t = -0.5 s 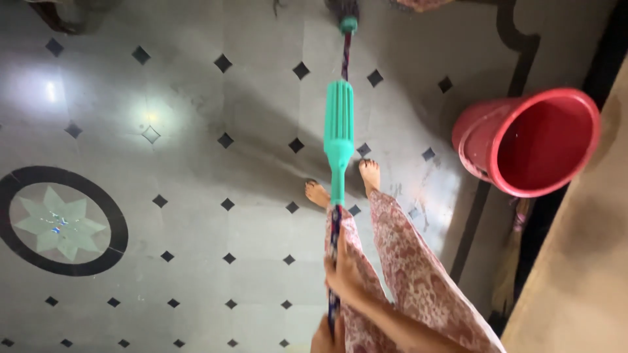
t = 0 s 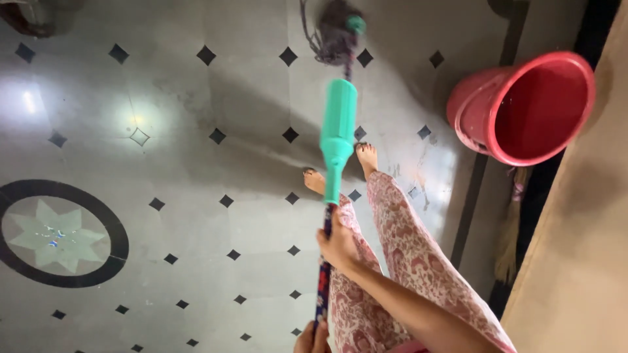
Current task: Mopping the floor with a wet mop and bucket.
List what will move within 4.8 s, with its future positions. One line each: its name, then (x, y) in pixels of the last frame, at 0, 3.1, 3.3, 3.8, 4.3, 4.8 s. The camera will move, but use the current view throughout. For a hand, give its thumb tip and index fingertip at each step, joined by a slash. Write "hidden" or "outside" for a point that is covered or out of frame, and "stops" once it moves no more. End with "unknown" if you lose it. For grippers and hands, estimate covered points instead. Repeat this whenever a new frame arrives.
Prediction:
mop with teal wringer and floral handle: (337, 149) (400, 133) (482, 57) (479, 44) (492, 61) (453, 87)
red plastic bucket: (525, 109) (525, 109) (525, 109) (505, 140) (442, 107) (343, 71)
left hand: (329, 331)/(327, 319) (335, 265)/(317, 265) (410, 181)/(396, 198) (412, 152)/(404, 165) (446, 148)/(440, 159) (430, 150)/(420, 156)
right hand: (321, 231)/(335, 206) (361, 179)/(387, 165) (429, 125)/(434, 114) (457, 135)/(462, 133) (379, 127)/(387, 119) (341, 131)/(344, 122)

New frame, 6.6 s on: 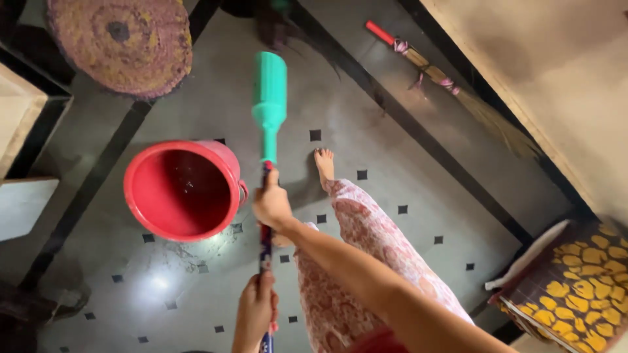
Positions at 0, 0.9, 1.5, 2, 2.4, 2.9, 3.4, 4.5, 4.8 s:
mop with teal wringer and floral handle: (269, 115) (346, 145) (229, 66) (269, 77) (317, 133) (273, 101) (309, 95) outside outside
left hand: (270, 273)/(277, 287) (362, 299)/(354, 302) (280, 215)/(286, 217) (312, 293)/(295, 277) unknown
right hand: (260, 190)/(270, 174) (343, 218)/(353, 193) (247, 149)/(259, 119) (274, 181)/(290, 144) (315, 235)/(328, 201) (280, 178)/(295, 150) (324, 173)/(335, 151) (298, 73)/(308, 49) (285, 9)/outside

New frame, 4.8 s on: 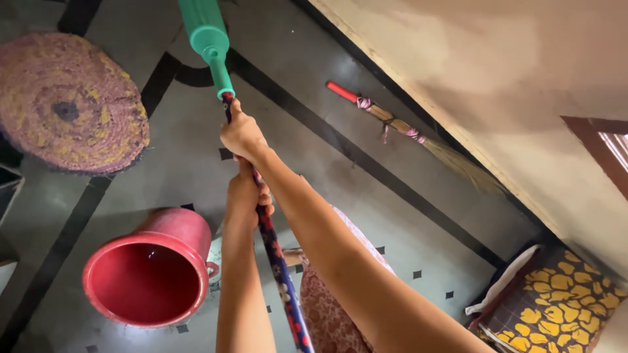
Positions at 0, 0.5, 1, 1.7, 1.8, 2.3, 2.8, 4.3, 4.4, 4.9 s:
mop with teal wringer and floral handle: (210, 42) (215, 41) (227, 49) (346, 177) (361, 195) (337, 180) (227, 27) (140, 59) (112, 9) (165, 36)
left hand: (238, 154)/(256, 180) (254, 156)/(272, 179) (271, 151)/(286, 167) (363, 275)/(367, 285) (374, 286)/(376, 296) (377, 285)/(384, 294) (303, 142)/(294, 143) (222, 171)/(245, 187) (195, 119)/(217, 136) (264, 151)/(277, 163)
right hand: (225, 124)/(234, 101) (243, 126)/(248, 100) (256, 120)/(256, 95) (346, 230)/(348, 213) (357, 245)/(359, 228) (351, 237)/(356, 208) (274, 111)/(273, 80) (196, 134)/(198, 106) (179, 88)/(180, 59) (208, 115)/(213, 94)

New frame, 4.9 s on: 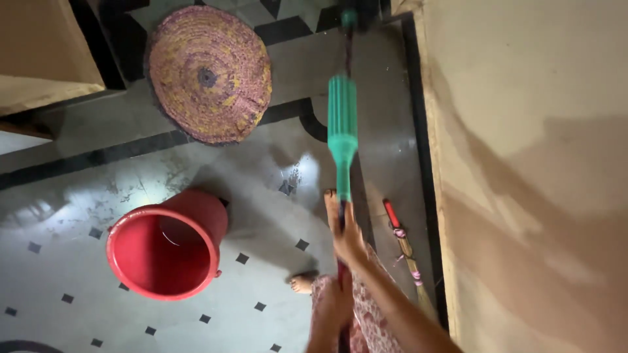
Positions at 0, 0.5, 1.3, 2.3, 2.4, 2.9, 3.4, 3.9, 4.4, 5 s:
mop with teal wringer and floral handle: (342, 146) (357, 113) (243, 92) (301, 221) (305, 248) (283, 171) (315, 118) (364, 197) (369, 194) (383, 249)
round pink and yellow woven mat: (208, 76) (208, 76) (208, 76) (208, 76) (208, 76) (208, 76) (208, 76) (208, 76) (202, 133) (201, 200)
left hand: (347, 269)/(345, 277) (365, 243)/(363, 234) (294, 192)/(310, 211) (315, 343)/(320, 343) outside (306, 282)/(316, 298) (310, 184)/(308, 188) (270, 138)/(265, 131) (220, 111)/(218, 112) (191, 212)/(194, 212)
right hand: (333, 220)/(344, 205) (351, 185)/(361, 163) (270, 156)/(276, 129) (303, 294)/(316, 267) (300, 326)/(317, 295) (298, 236)/(303, 205) (353, 182)/(353, 156) (375, 243)/(377, 243) (383, 242)/(392, 231) (424, 280)/(424, 256)

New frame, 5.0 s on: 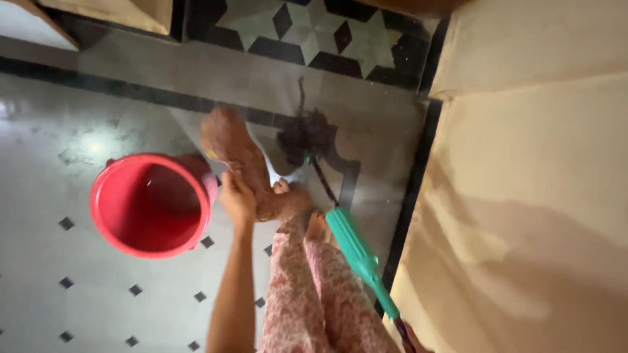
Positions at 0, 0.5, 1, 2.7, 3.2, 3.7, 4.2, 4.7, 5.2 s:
mop with teal wringer and floral handle: (366, 268) (331, 118) (310, 223) (234, 243) (203, 138) (192, 64) (293, 93) (350, 109) (232, 75)
round pink and yellow woven mat: (245, 167) (298, 252) (237, 305) hidden (163, 273) (144, 167) (228, 204) (261, 187) (148, 168)
left hand: (238, 173)/(238, 174) (270, 242)/(268, 242) (256, 269)/(256, 264) unknown
right hand: (392, 302)/(397, 284) (345, 175)/(349, 160) (333, 282)/(339, 260) (242, 326)/(259, 287) (214, 186)/(231, 176) (207, 117)/(228, 106) (297, 142)/(303, 134) (328, 153)/(343, 148) (224, 141)/(250, 118)

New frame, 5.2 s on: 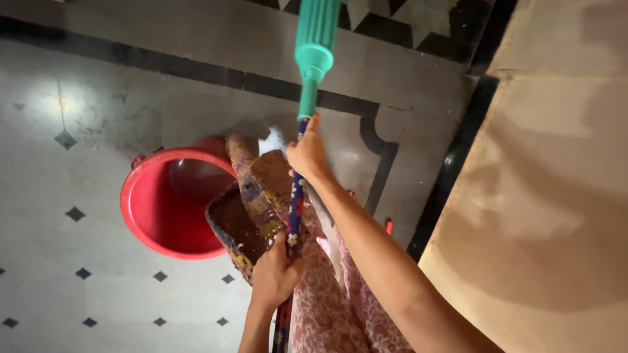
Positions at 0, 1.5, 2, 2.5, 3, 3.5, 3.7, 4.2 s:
mop with teal wringer and floral handle: (314, 60) (316, 200) (409, 194) (358, 160) (316, 128) (416, 193) (422, 224) (315, 244)
round pink and yellow woven mat: (255, 204) (334, 324) (363, 307) (333, 283) (320, 243) (375, 285) (365, 311) outside
left hand: (303, 255)/(289, 239) outside/(345, 343) (407, 348)/(389, 329) (368, 319)/(353, 303) (357, 276)/(346, 262) (404, 338)/(387, 323) outside/(381, 348) outside
right hand: (295, 139)/(323, 110) (317, 256)/(331, 225) (387, 240)/(398, 226) (343, 213)/(356, 192) (310, 174)/(316, 151) (394, 242)/(407, 222) (396, 267)/(415, 249) (312, 298)/(321, 270)

